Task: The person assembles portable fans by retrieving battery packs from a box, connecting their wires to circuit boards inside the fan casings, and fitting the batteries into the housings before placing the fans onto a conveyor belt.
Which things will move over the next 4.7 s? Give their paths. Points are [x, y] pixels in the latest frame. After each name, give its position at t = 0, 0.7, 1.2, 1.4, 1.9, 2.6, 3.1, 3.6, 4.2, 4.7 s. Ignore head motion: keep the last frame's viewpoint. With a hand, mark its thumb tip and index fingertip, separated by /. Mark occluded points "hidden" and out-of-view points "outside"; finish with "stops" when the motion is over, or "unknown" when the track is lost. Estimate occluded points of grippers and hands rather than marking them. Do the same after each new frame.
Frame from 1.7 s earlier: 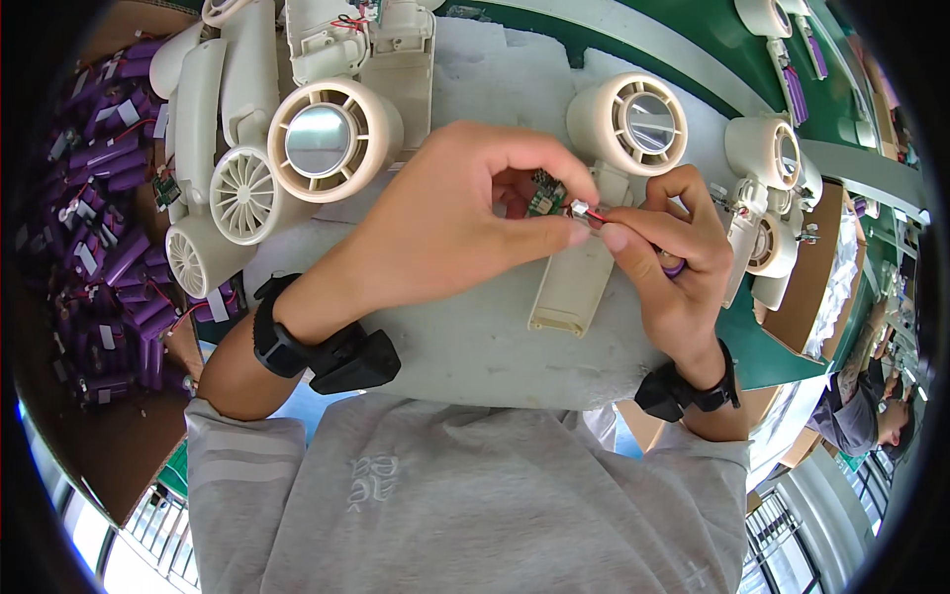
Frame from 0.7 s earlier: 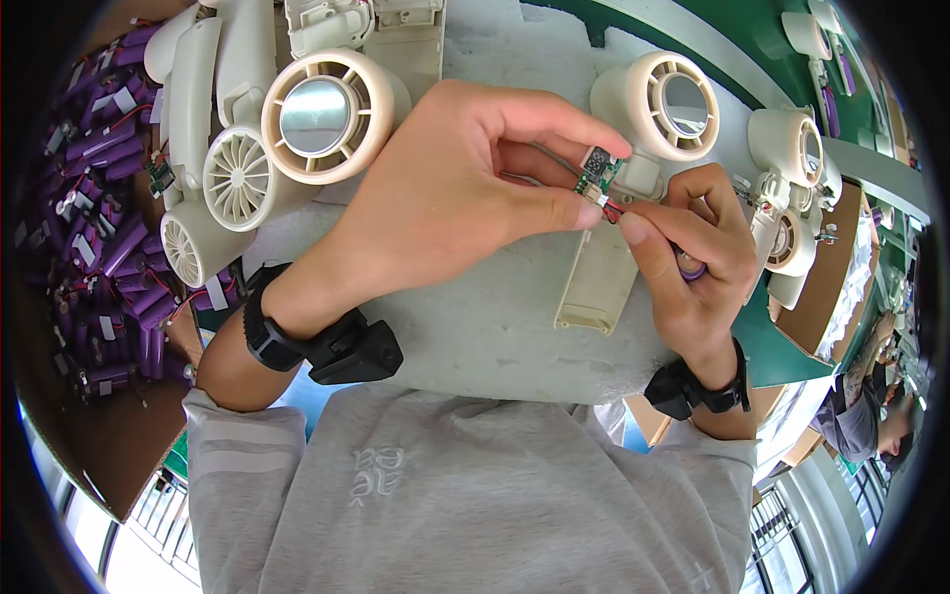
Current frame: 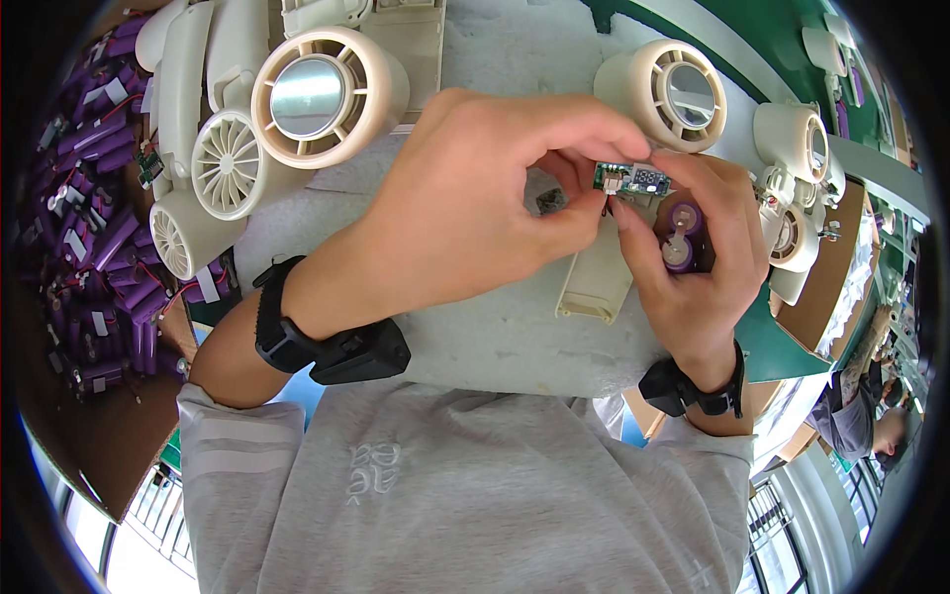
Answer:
cream handheld fan with open handle: [638, 163] [633, 158] [628, 170] [631, 169] [628, 165] [622, 160] [627, 174] [611, 180] [614, 181] [606, 186]
purple two-cell battery pack: [680, 238] [678, 235] [682, 235] [689, 242] [680, 244] [670, 239] [687, 236] [667, 291] [653, 255] [645, 259]
left hand: [575, 194]/[637, 144] [573, 186]/[621, 168] [580, 213]/[625, 158] [578, 215]/[632, 165] [587, 211]/[631, 161] [578, 198]/[619, 154] [590, 211]/[644, 198] [562, 218]/[623, 202] [563, 211]/[618, 192] [559, 216]/[614, 197]
right hand: [621, 205]/[656, 153] [612, 201]/[638, 147] [618, 204]/[639, 167] [632, 206]/[652, 180] [622, 216]/[638, 188] [620, 197]/[637, 173] [636, 203]/[663, 193] [648, 305]/[662, 214] [676, 275]/[683, 267] [674, 280]/[678, 270]

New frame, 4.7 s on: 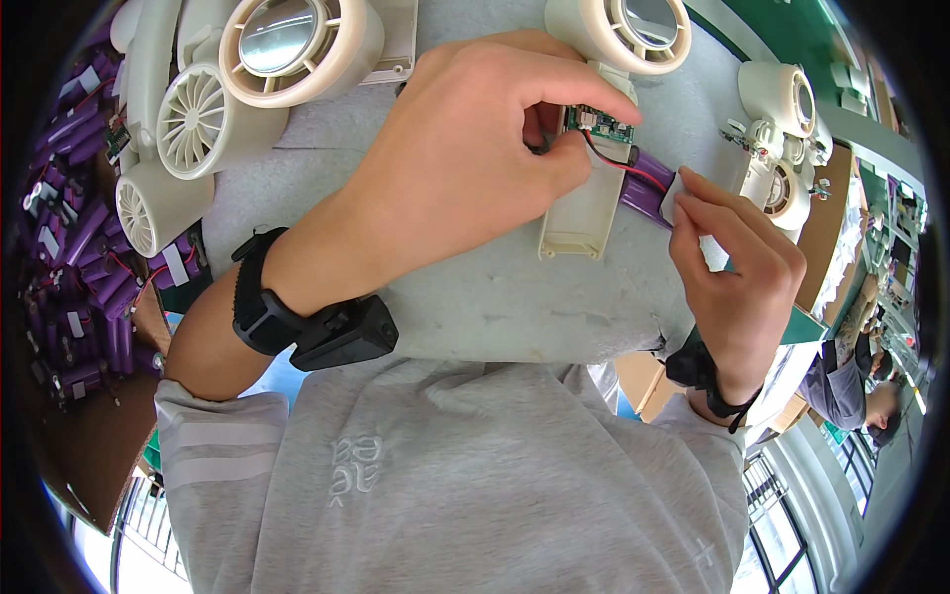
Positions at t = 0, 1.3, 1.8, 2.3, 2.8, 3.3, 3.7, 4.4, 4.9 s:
cream handheld fan with open handle: [606, 101] [781, 79] [702, 57] [693, 22] [676, 13] [660, 5] [644, 2] outside [564, 1]
purple two-cell battery pack: [653, 189] [808, 221] [743, 245] [792, 212] [701, 196] [664, 150] [649, 125] [606, 92] [568, 67]
left hand: [554, 137]/[615, 114] [679, 134]/[746, 100] [639, 107]/[699, 77] [639, 85]/[698, 47] [625, 72]/[681, 45] [623, 72]/[665, 39] [611, 72]/[641, 39] [574, 89]/[608, 44] [550, 123]/[595, 50]

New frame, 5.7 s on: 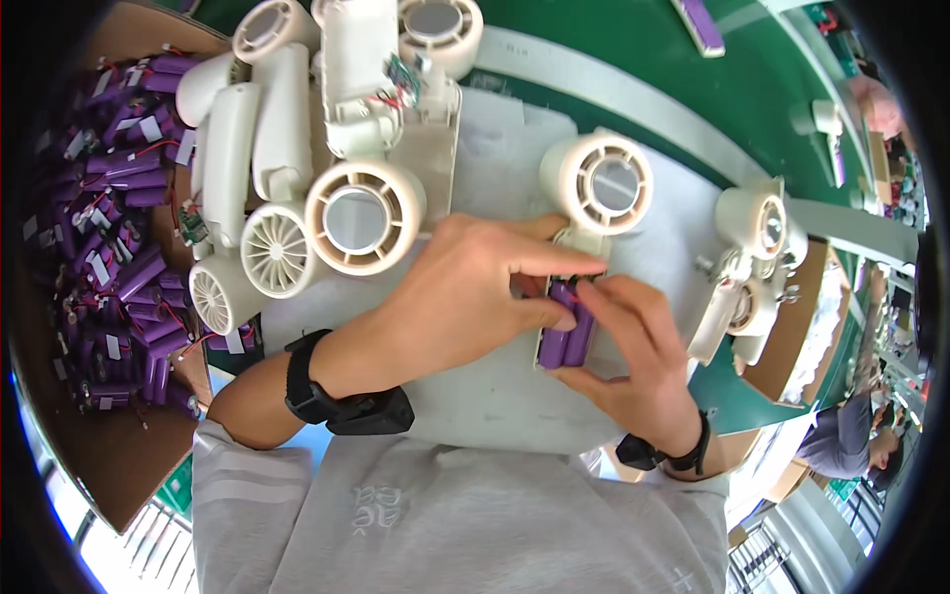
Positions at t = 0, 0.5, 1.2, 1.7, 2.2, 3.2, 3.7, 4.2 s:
cream handheld fan with open handle: [585, 247] [525, 342] outside stops
purple two-cell battery pack: [567, 327] [469, 480] [118, 336] stops
cream handheld fan with open handle: [364, 151] [364, 151] [364, 151] [379, 159] [697, 218] hidden hidden [562, 313]
purple two-cell battery pack: [233, 340] [233, 340] [233, 340] [233, 340] [233, 340] [233, 340] [265, 361] [377, 420]
left hand: [553, 315]/[593, 264] [524, 396]/[586, 320] [448, 481]/[464, 470] [424, 498]/[429, 473] [435, 519]/[440, 469] [276, 517]/[296, 503] [210, 481]/[214, 457] [382, 439]/[387, 403]
right hand: [565, 361]/[583, 293] [532, 421]/[542, 352] [162, 305]/[141, 199] [149, 147]/[162, 94] [695, 463]/[756, 379] [194, 518]/[173, 500] [167, 430]/[160, 418] [157, 582]/[135, 507]

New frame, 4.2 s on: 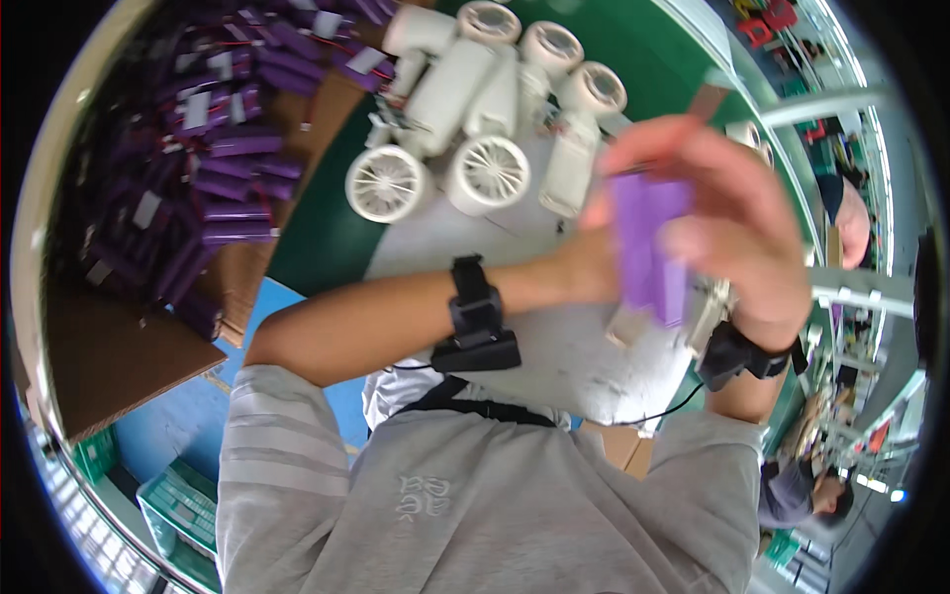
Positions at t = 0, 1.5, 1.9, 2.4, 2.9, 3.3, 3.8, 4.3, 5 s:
purple two-cell battery pack: [650, 245] [659, 320] [656, 326] [691, 312] [662, 332] [687, 319] [673, 323] [677, 320] [676, 315]
left hand: [630, 273]/[629, 255] [662, 255]/[684, 250] [663, 259]/[684, 256] [661, 260]/[675, 255] [683, 266]/[682, 258] [677, 252]/[675, 251] [673, 250]/[673, 249] [672, 254]/[674, 250] [664, 261]/[677, 249]
right hand: [668, 246]/[607, 179] [669, 265]/[674, 258] [667, 270]/[673, 263] [692, 266]/[696, 267] [671, 274]/[677, 274] [678, 268]/[680, 258] [668, 268]/[671, 259] stops

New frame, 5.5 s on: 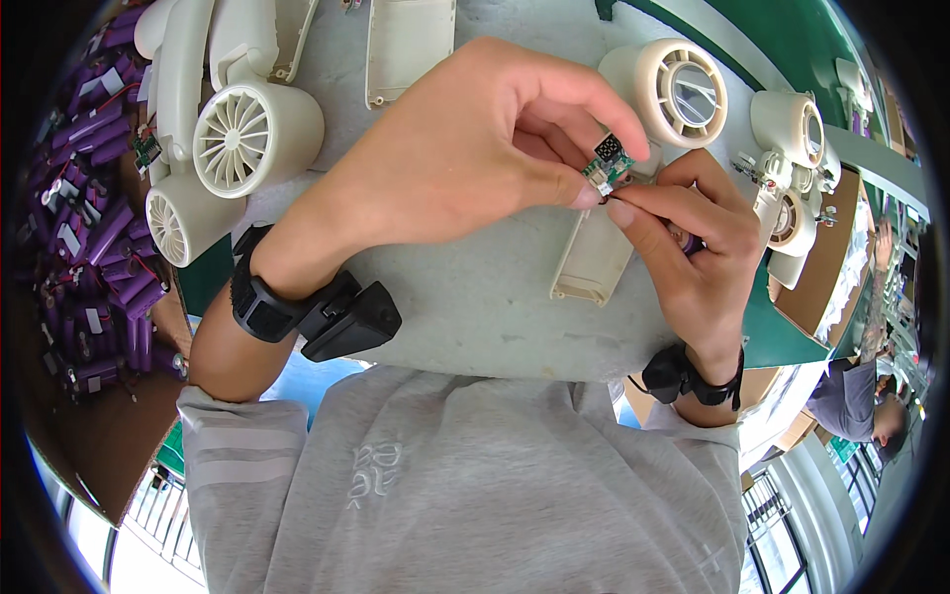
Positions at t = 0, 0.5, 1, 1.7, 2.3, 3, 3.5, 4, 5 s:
cream handheld fan with open handle: [638, 160] [644, 162] [638, 160] [629, 152] [635, 150] [634, 132] [628, 149] [641, 137] [631, 138]
purple two-cell battery pack: [687, 239] [692, 243] [689, 243] [671, 244] [684, 228] [691, 195] [684, 215] [709, 208] [683, 200]
left hand: [589, 202]/[630, 158] [601, 199]/[642, 140] [587, 198]/[636, 156] [575, 174]/[645, 139] [579, 172]/[631, 155] [584, 155]/[630, 140] [589, 180]/[629, 151] [598, 193]/[648, 145] [597, 178]/[625, 138]
right hand: [616, 211]/[616, 188] [627, 213]/[628, 200] [623, 215]/[625, 203] [631, 197]/[660, 162] [628, 192]/[665, 143] [628, 181]/[655, 124] [631, 192]/[652, 149] [653, 195]/[662, 166] [638, 174]/[651, 150]

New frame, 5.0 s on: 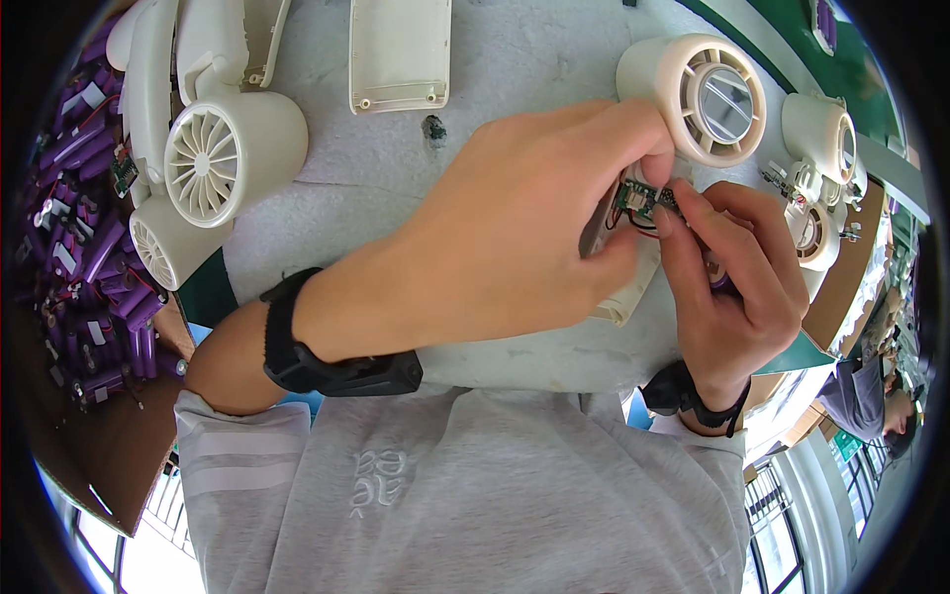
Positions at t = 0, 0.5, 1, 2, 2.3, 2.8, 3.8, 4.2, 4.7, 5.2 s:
cream handheld fan with open handle: [659, 169] [657, 174] [641, 166] [631, 197] [661, 192] [732, 175] [749, 224] [776, 245] [751, 152] [737, 124]
purple two-cell battery pack: [717, 270] [704, 275] [673, 288] [643, 312] [670, 314] [742, 306] [764, 381] [765, 385] [783, 406] [814, 341]
left hand: [615, 217]/[654, 173] [607, 215]/[668, 206] [576, 209]/[646, 198] [564, 241]/[630, 228] [591, 234]/[658, 222] [663, 230]/[734, 215] [653, 278]/[758, 267] [693, 296]/[787, 275] [681, 222]/[756, 186] [673, 198]/[746, 158]
right hand: [664, 210]/[683, 189] [658, 245]/[685, 208] [680, 296]/[696, 308] [668, 329]/[674, 323] [692, 330]/[704, 326] [729, 333]/[743, 331] unknown

